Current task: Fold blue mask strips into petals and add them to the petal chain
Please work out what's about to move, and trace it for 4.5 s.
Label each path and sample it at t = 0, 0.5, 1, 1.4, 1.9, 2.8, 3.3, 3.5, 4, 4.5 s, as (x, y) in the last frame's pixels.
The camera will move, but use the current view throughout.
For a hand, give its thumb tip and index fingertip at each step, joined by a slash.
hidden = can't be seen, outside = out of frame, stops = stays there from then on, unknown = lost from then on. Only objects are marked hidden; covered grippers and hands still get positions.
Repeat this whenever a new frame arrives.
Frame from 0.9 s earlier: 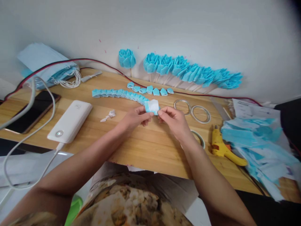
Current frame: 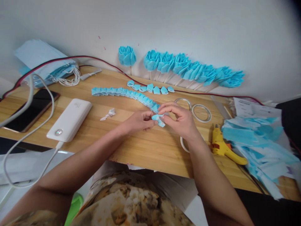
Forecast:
small blue and white mask strip: (159, 119) (159, 119) (160, 115) (156, 108) (156, 108) (154, 106) (154, 107) (155, 107) (156, 109) (157, 109)
left hand: (159, 123)/(155, 124) (160, 122)/(155, 123) (158, 116)/(151, 122) (155, 109)/(149, 116) (156, 110)/(149, 117) (154, 109)/(147, 117) (156, 110)/(148, 118) (155, 110)/(147, 118) stops
right hand: (161, 115)/(158, 116) (164, 116)/(159, 118) (165, 112)/(159, 104) (157, 118)/(153, 105) (159, 110)/(158, 106) (157, 111)/(161, 113) (160, 111)/(157, 111) (160, 110)/(156, 111) (157, 112)/(155, 108) (156, 112)/(159, 115)

